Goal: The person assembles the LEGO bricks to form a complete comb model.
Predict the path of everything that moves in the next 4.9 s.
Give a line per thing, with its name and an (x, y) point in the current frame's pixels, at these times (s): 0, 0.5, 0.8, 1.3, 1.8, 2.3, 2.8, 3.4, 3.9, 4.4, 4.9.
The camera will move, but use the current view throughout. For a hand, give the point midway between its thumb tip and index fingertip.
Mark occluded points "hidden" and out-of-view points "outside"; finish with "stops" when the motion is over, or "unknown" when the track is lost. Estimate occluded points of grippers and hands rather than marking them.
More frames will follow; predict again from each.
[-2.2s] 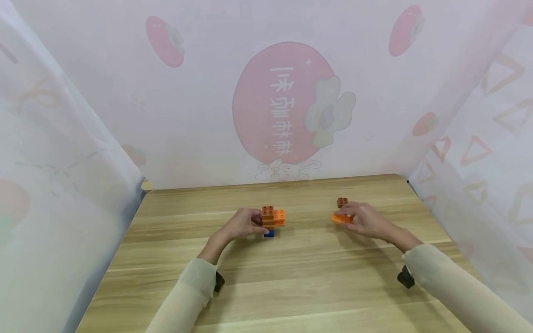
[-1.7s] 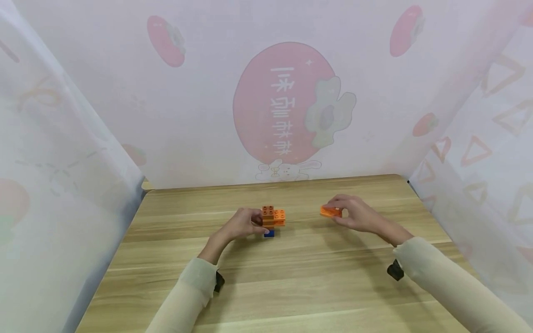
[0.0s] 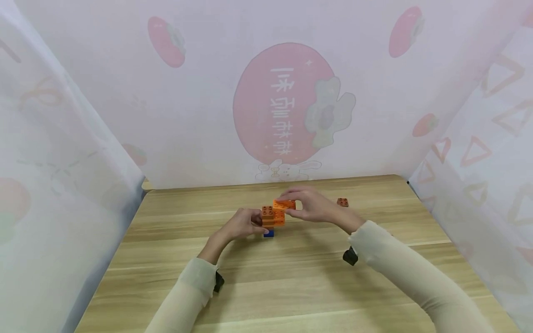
flat orange LEGO brick: (284, 204) (276, 207) stops
right hand: (271, 206) (263, 209) (261, 209) (260, 209) (257, 209) (256, 209) (257, 210) (257, 209) (258, 210) (258, 209) (273, 202)

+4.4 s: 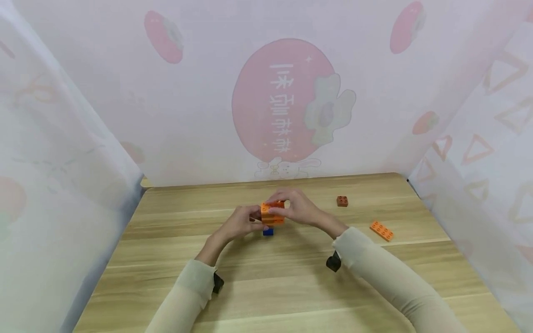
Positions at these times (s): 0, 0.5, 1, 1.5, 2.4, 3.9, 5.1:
right hand: (257, 207) (272, 200) (288, 197) (302, 195) (321, 195) (332, 201) (329, 201)

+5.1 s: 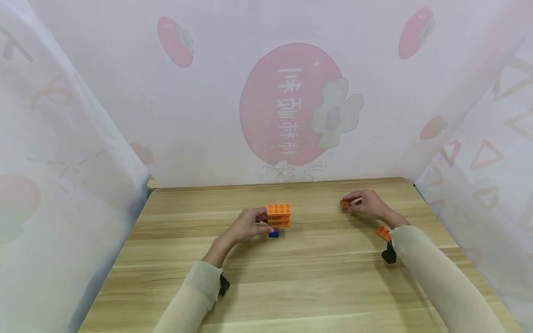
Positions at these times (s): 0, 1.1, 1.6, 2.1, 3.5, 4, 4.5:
small brown LEGO brick: (345, 203) (329, 198) (319, 197) (307, 197) (276, 203) stops
right hand: (335, 204) (318, 198) (309, 196) (297, 197) (265, 204) stops

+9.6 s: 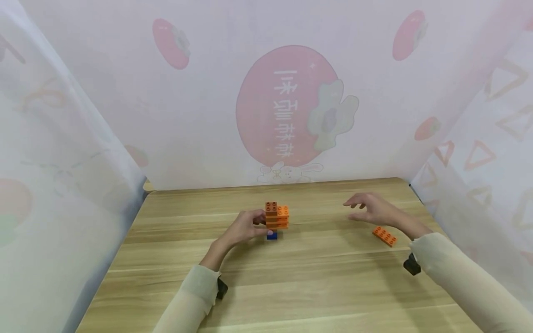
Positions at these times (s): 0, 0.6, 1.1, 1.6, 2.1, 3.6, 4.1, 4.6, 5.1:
flat orange LEGO brick: (384, 236) (384, 236) (384, 235) (384, 234) (385, 233) (361, 219) (347, 216) (329, 210) (309, 205)
right hand: (335, 211) (357, 222) (365, 228) (368, 232) (369, 232) (345, 219) (332, 216) (314, 211) (294, 207)

